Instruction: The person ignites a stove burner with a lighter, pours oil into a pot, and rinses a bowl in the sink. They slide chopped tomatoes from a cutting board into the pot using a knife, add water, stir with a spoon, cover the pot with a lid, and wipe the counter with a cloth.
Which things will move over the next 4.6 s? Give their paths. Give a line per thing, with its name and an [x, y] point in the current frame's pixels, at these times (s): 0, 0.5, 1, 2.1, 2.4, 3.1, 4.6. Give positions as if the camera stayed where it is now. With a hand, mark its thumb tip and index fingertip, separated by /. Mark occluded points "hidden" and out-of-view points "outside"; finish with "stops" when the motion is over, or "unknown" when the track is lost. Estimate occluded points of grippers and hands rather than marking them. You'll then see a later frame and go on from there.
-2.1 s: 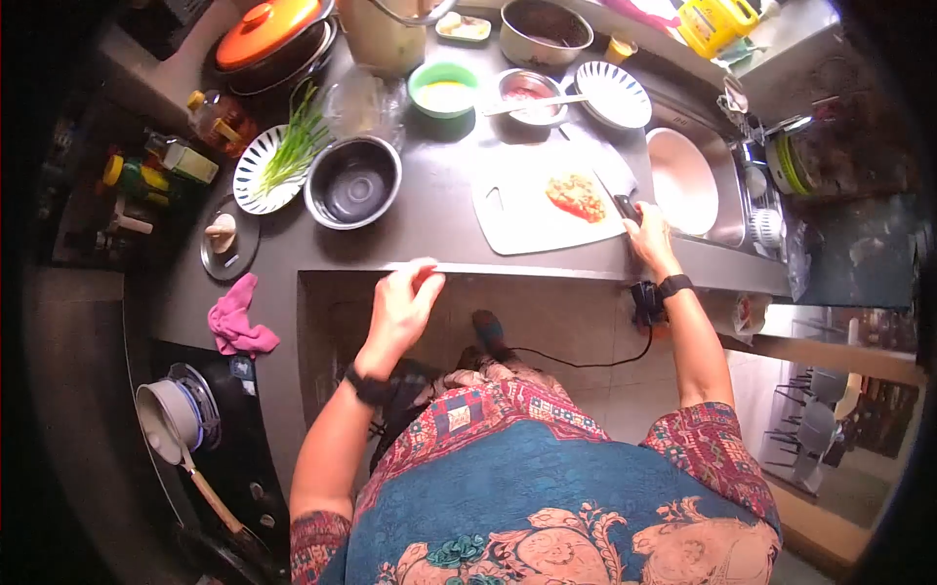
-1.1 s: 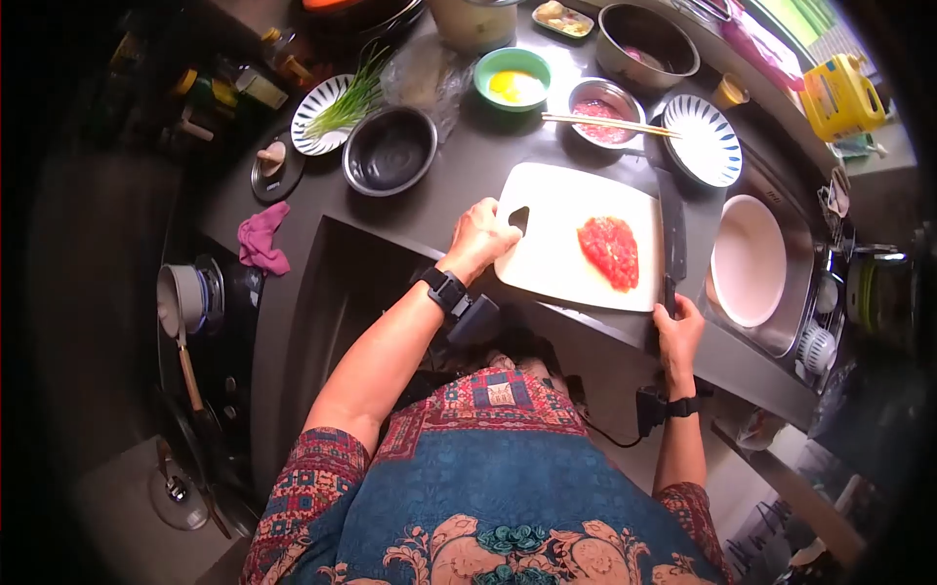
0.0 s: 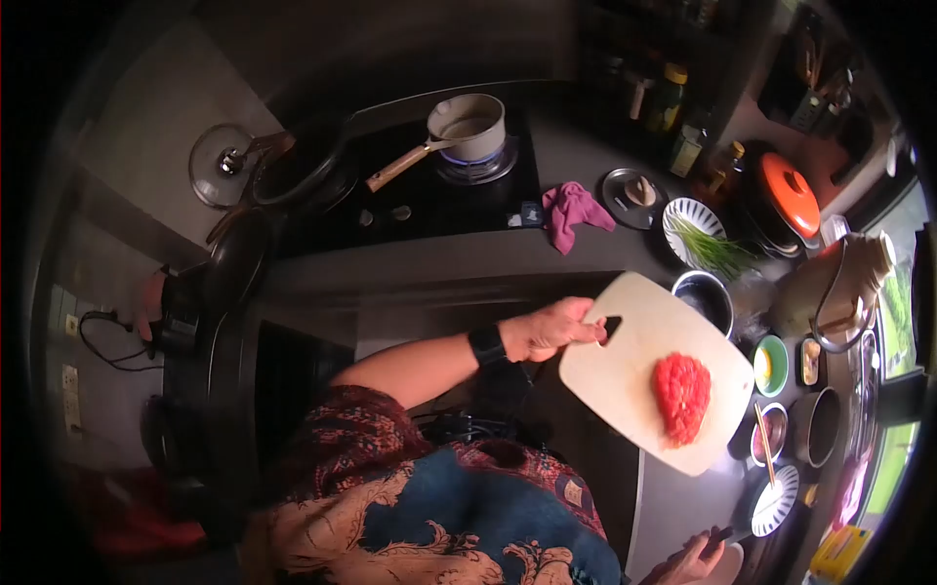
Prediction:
white cutting board: [656, 373] [479, 229] [348, 214] [348, 191] [350, 184] [365, 151] [376, 140]
black-handled cleaver: [742, 515] [715, 332] [571, 221] [621, 155] [584, 165] [369, 147] [372, 129]
chopped tomatoes: [681, 396] [490, 213] [345, 187] [357, 160] [360, 148] [377, 107] [378, 91]
left hand: [608, 334]/[604, 328] [390, 249]/[388, 240] [272, 247]/[278, 238] [281, 222]/[289, 218] [286, 213]/[293, 208] [320, 179]/[320, 176] [355, 160]/[344, 164]
right hand: [708, 535]/[711, 533] [669, 410]/[670, 404] [547, 279]/[553, 281] [590, 210]/[592, 212] [561, 224]/[564, 227] [403, 199]/[411, 181] [397, 159]/[411, 162]

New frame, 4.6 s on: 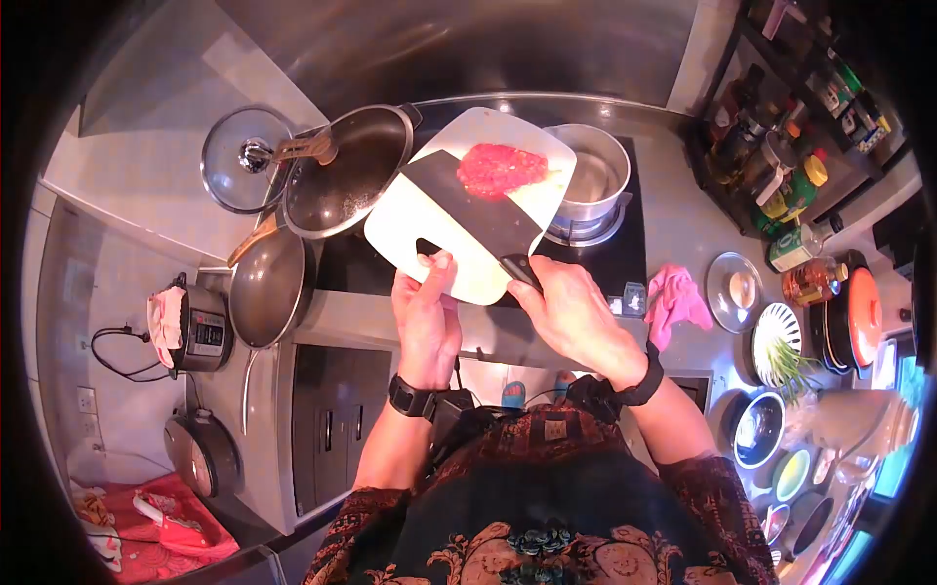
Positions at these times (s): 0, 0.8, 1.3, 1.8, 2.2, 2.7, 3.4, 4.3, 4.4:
white cutting board: [468, 205] [493, 190] [482, 187] [487, 170] [465, 173] [473, 196] [428, 240] [455, 266] [490, 272]
black-handled cleaver: [476, 214] [526, 180] [554, 158] [485, 204] [578, 167] [500, 174] [613, 191] [579, 245] [600, 265]
chopped tomatoes: [502, 170] [552, 162] [582, 187] stops
left hand: [445, 257]/[429, 261] [471, 230]/[454, 234] [462, 220]/[447, 221] [460, 207]/[443, 208] [427, 228]/[410, 227] [425, 247]/[413, 245] [367, 300]/[357, 297] [389, 323]/[382, 312] [415, 327]/[410, 314]
right hand: [519, 284]/[534, 282] [562, 241]/[577, 246] [585, 217]/[584, 243] [555, 281]/[567, 280] [604, 223]/[606, 245] [553, 252]/[568, 252] [664, 230]/[632, 246] [577, 368]/[603, 352] [589, 389]/[614, 380]

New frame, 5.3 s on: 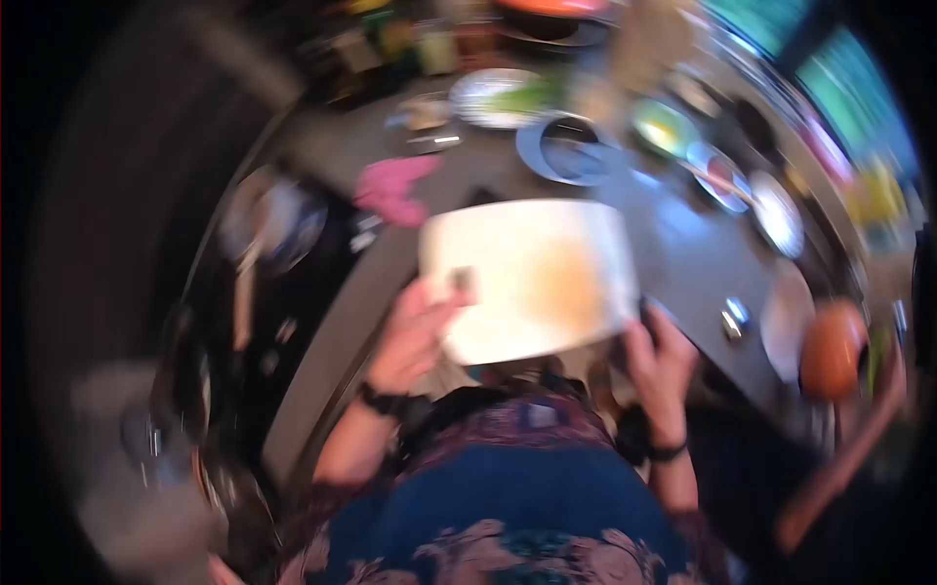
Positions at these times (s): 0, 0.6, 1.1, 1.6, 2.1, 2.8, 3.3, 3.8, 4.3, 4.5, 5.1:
white cutting board: [527, 279] [611, 273] [649, 269] [669, 247] stops
black-handled cleaver: [634, 271] [695, 281] [689, 276] [688, 251] [676, 228] [681, 237] [681, 237] [681, 237] [681, 237] hidden hidden
long-handled metal spoon: hidden hidden hidden hidden [780, 78] [772, 76] [763, 74] [671, 65] [374, 138] [275, 179] [245, 212]
left hand: [460, 297]/[463, 282] [586, 282]/[580, 275] [620, 273]/[620, 269] [643, 270]/[633, 236] [436, 263]/[444, 245] [411, 281]/[421, 271] [417, 280]/[421, 269] [405, 288]/[406, 284] [319, 344]/[314, 334] [304, 367]/[299, 356] [307, 388]/[296, 374]
right hand: [632, 322]/[643, 304] [697, 338]/[703, 328] [690, 333]/[697, 333] [697, 302]/[707, 297] [697, 277]/[707, 270] [797, 120]/[793, 117] [789, 104]/[790, 107] [811, 101]/[812, 100] [407, 142]/[397, 119] [294, 172]/[289, 162] [249, 181]/[237, 196]

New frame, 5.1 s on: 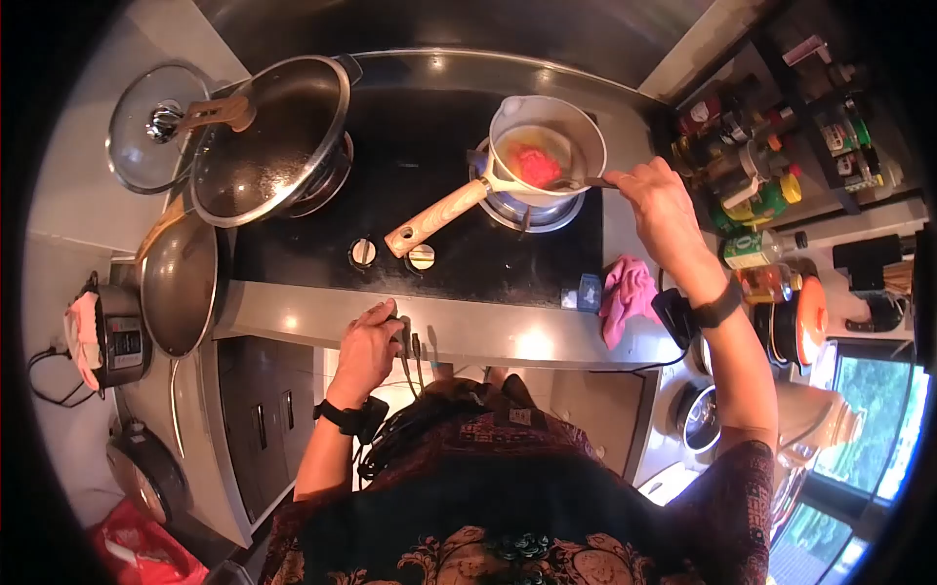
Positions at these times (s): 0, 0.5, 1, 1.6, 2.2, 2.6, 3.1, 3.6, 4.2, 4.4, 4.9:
long-handled metal spoon: [586, 183] [573, 148] [591, 152] [599, 161] [582, 133] [590, 176] [593, 170] [572, 134] [629, 147] [635, 163] [657, 175]
left hand: [394, 348]/[399, 326] [402, 350]/[405, 331] [400, 349]/[402, 333] [397, 348]/[399, 334] [394, 347]/[398, 335] [396, 347]/[398, 334] [394, 348]/[397, 337] [391, 345]/[396, 335] [368, 292]/[365, 275] [404, 248]/[385, 209] [443, 234]/[438, 205]
right hand: [643, 198]/[613, 177] [597, 158]/[581, 140] [623, 159]/[609, 148] [649, 165]/[634, 151] [594, 142]/[584, 129] [621, 174]/[608, 163] [627, 170]/[616, 167] [591, 141]/[585, 130] [687, 184]/[682, 164] [691, 212]/[681, 198] [708, 239]/[691, 219]

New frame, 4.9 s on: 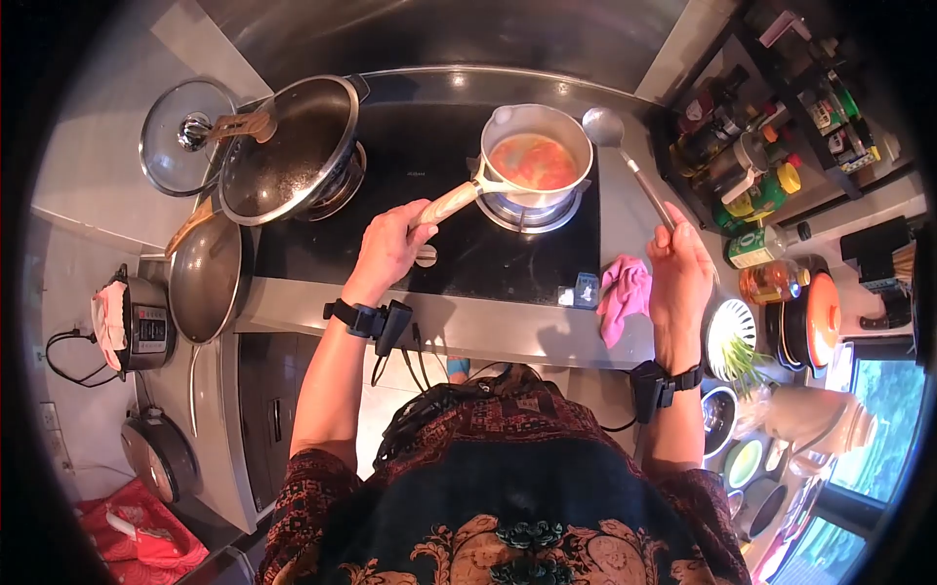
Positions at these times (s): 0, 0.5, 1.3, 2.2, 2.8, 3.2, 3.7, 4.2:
long-handled metal spoon: [631, 165] [590, 166] [544, 159] [567, 168] [565, 163] [552, 129] [569, 158] [575, 163]
left hand: [434, 228]/[430, 203] [427, 223]/[421, 197] [399, 225]/[389, 201] [371, 339]/[358, 307] stops
right hand: [682, 222]/[667, 205] [639, 200]/[635, 180] [573, 167]/[570, 161] [590, 162]/[586, 159] [601, 160]/[587, 152] [580, 137]/[574, 132] [594, 156]/[592, 153] [600, 175]/[597, 166]

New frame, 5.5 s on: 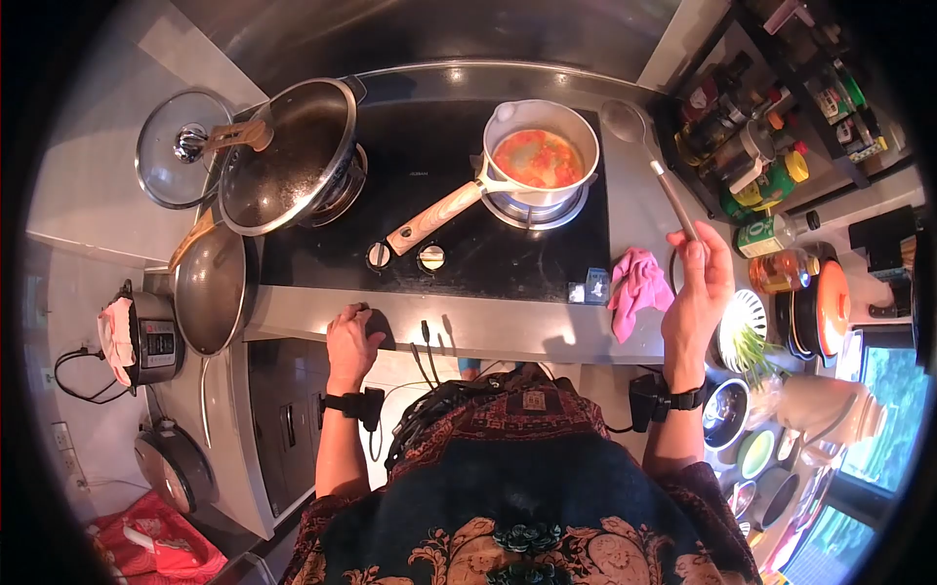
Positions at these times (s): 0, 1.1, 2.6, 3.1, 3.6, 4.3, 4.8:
long-handled metal spoon: [654, 164] [540, 155] [563, 155] [571, 148] [574, 164] [572, 163] [545, 143]
right hand: [696, 241]/[697, 222] [569, 163]/[569, 153] [594, 161]/[588, 148] [601, 154]/[598, 140] [589, 162]/[586, 153] [608, 162]/[601, 152] [569, 149]/[566, 132]

